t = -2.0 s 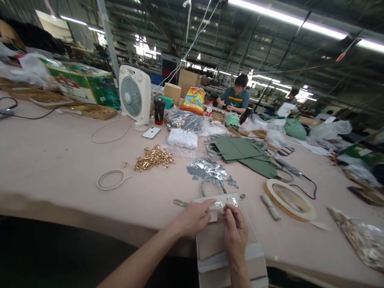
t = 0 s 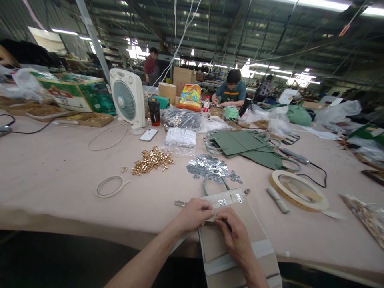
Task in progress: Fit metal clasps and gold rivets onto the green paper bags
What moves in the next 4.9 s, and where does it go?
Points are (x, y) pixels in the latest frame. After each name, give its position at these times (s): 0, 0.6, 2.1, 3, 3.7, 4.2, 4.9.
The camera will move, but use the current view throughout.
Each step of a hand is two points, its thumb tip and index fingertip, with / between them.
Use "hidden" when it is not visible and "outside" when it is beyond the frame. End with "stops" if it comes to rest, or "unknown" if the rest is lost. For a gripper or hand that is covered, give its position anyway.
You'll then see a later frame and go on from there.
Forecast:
strip of white tape: (179, 242) (185, 237) (212, 222) hidden (203, 229) (205, 230) (208, 230)
left hand: (215, 213)/(213, 218) (216, 213)/(215, 218) (216, 220)/(217, 196) (205, 229)/(217, 203) (208, 223)/(210, 227) (210, 224)/(211, 229) (211, 225)/(213, 228)
right hand: (219, 221)/(217, 225) (249, 194)/(247, 199) (237, 190)/(236, 189) (213, 221)/(206, 214) (213, 221)/(210, 225) (243, 214)/(240, 214) (224, 199)/(224, 205)

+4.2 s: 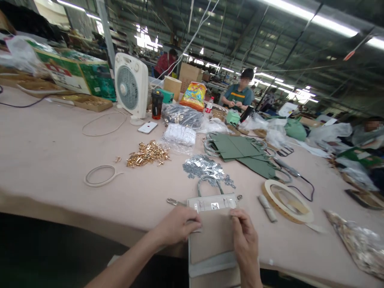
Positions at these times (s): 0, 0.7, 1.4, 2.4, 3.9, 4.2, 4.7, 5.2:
strip of white tape: (196, 230) (198, 231) hidden (197, 218) hidden (155, 250) (151, 251) (148, 251)
left hand: (201, 226)/(201, 230) (202, 226)/(203, 230) (198, 237)/(201, 239) (197, 218)/(204, 214) (188, 230)/(196, 232) (190, 229)/(191, 234) (193, 227)/(191, 231) (192, 225)/(191, 230)
right hand: (234, 218)/(232, 218) (218, 201)/(216, 208) (197, 205)/(196, 210) (197, 198)/(195, 196) (196, 226)/(189, 226) (196, 228)/(190, 230) (224, 205)/(221, 207) (216, 202)/(215, 208)

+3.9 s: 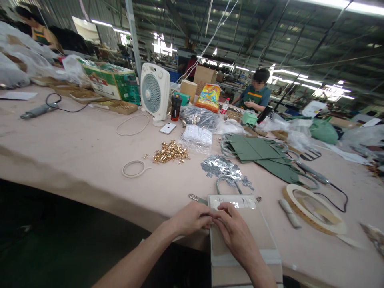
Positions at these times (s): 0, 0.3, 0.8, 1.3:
right hand: (218, 219)/(212, 218) (219, 221)/(213, 222) (245, 203)/(242, 205) (236, 200)/(235, 205)

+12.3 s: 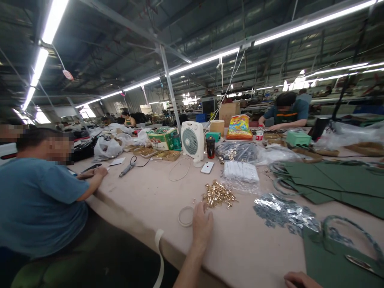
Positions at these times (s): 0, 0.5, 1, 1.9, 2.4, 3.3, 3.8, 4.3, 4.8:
green bag with beige lining: (348, 268) (348, 268) (348, 268) (348, 268) (348, 268) (348, 268) (348, 268) outside outside
gold rivet fitting: hidden hidden (229, 213) (308, 268) (315, 279) (318, 281) (327, 280) (369, 281) (362, 276)
left hand: (209, 214)/(208, 202) (213, 205)/(214, 204) (227, 215)/(229, 215) (304, 279)/(305, 264) (313, 287)/(318, 275) outside/(323, 282) (315, 283)/(315, 266) (327, 250)/(313, 227) (322, 234)/(315, 232)

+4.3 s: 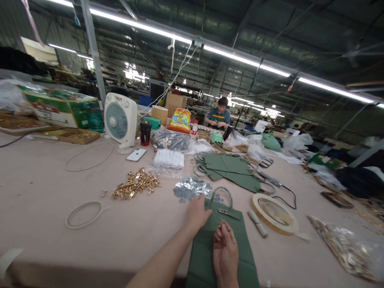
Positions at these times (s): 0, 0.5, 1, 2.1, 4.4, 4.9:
green bag with beige lining: (222, 248) (224, 244) (224, 244) (224, 241) (207, 215) (225, 246)
gold rivet fitting: (221, 222) (219, 221) (213, 207) (209, 204) (190, 215) (197, 209)
left hand: (209, 211)/(206, 198) (208, 201)/(206, 201) (195, 206)/(197, 202) (198, 205)/(201, 201) (180, 201)/(181, 197) (197, 208)/(196, 208)
right hand: (225, 227)/(223, 224) (222, 223)/(221, 221) (212, 210)/(212, 209) (209, 206)/(209, 206) (122, 199)/(112, 197) (127, 196)/(127, 194)

